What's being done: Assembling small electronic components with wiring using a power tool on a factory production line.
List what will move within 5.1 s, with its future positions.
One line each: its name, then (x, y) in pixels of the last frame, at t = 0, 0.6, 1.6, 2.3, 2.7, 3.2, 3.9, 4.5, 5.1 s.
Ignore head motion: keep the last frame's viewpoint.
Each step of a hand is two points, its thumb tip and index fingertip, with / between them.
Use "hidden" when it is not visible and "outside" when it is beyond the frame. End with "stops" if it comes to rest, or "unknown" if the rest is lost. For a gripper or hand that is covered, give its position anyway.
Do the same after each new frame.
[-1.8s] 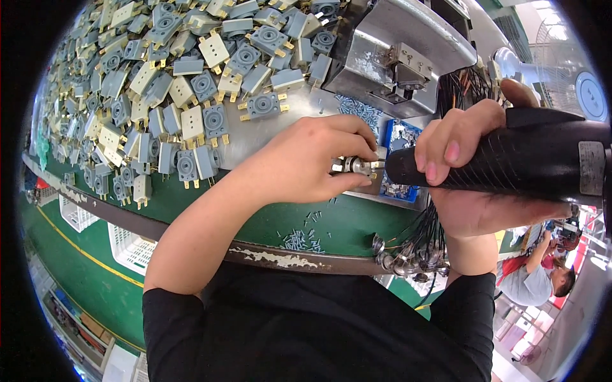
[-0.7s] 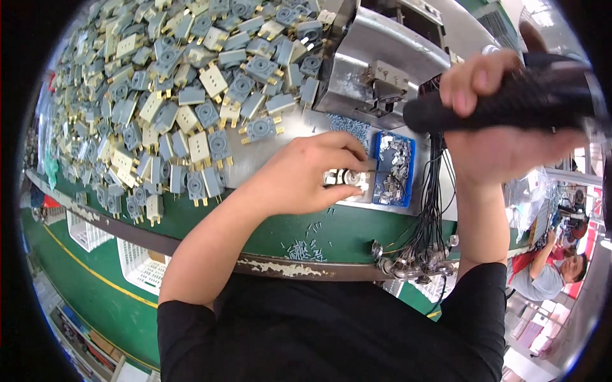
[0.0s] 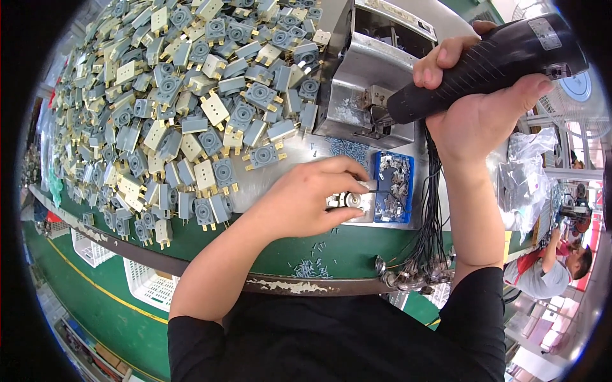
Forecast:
black electric screwdriver: (488, 69) (484, 93) (427, 198) (444, 206) (480, 119) (450, 80) stops
thermostat switch with metal capsule: (348, 201) (351, 199) (350, 198) (348, 199) (354, 209) (357, 211) (352, 200) (490, 69) hidden
left hand: (354, 215)/(361, 193) (355, 214)/(359, 191) (363, 211)/(360, 187) (356, 213)/(360, 190) (357, 217)/(369, 197) (359, 219)/(364, 201) (362, 213)/(351, 182) (371, 261)/(365, 240) (373, 260)/(367, 243)
right hand: (559, 109)/(471, 20) (572, 122)/(452, 24) (511, 291)/(418, 140) (537, 276)/(430, 77) (541, 155)/(460, 55) (417, 199)/(419, 165) (365, 218)/(375, 195) (489, 72)/(500, 72) (451, 207)/(440, 213)

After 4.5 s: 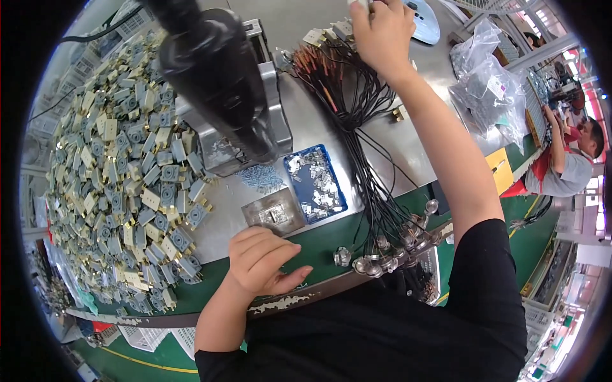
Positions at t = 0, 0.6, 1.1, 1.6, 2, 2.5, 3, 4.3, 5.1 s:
bundle of black wires with metal discs: (360, 162) (360, 162) (360, 162) (365, 182) (362, 177) (312, 162) stops
round metal capsule with black wire: hidden hidden hidden hidden (434, 220) (376, 274) (265, 284) (278, 245) (280, 248)
left hand: (311, 263)/(295, 248) (315, 262)/(300, 249) (377, 208)/(373, 175) (364, 172)/(352, 154) (348, 163)/(350, 147) (363, 263)/(339, 185) (283, 285)/(268, 270) (279, 252)/(291, 223) (270, 263)/(285, 241)
right hand: (361, 9)/(375, 0) (396, 167)/(390, 178) (388, 174)/(388, 183) (395, 168)/(391, 175) (410, 144)/(405, 129) (385, 184)/(357, 164) (303, 262)/(287, 248) (299, 253)/(302, 237) (290, 224)/(279, 201)

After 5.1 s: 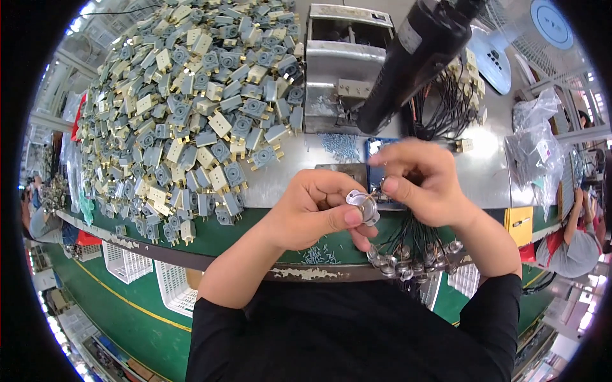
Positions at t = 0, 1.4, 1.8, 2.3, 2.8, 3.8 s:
round metal capsule with black wire: (362, 207) hidden (414, 215) (468, 208) (460, 218) (449, 233)
grey switch body with brass terminals: (265, 156) (283, 185) (304, 195) (331, 181) (342, 184) (343, 184)
left hand: (353, 216)/(370, 202) (281, 196)/(278, 175) (303, 206)/(301, 180) (339, 195)/(342, 166) (340, 198)/(340, 184) (327, 150)/(318, 145)
right hand: (379, 188)/(372, 166) (399, 191)/(398, 179) (403, 180)/(403, 173) (420, 180)/(409, 174) (413, 190)/(404, 181) (414, 207)/(405, 192)

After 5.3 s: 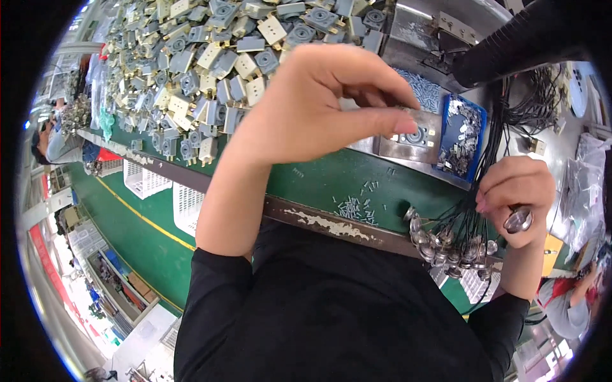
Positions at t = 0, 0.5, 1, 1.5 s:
round metal capsule with black wire: (518, 220) (534, 138) (434, 110) (410, 120)
left hand: (393, 116)/(406, 99) (411, 139)/(420, 127) (409, 157)/(415, 124) (409, 140)/(420, 106)
right hand: (491, 210)/(485, 206) (537, 163)/(502, 161) (459, 138)/(452, 128) (444, 134)/(441, 124)

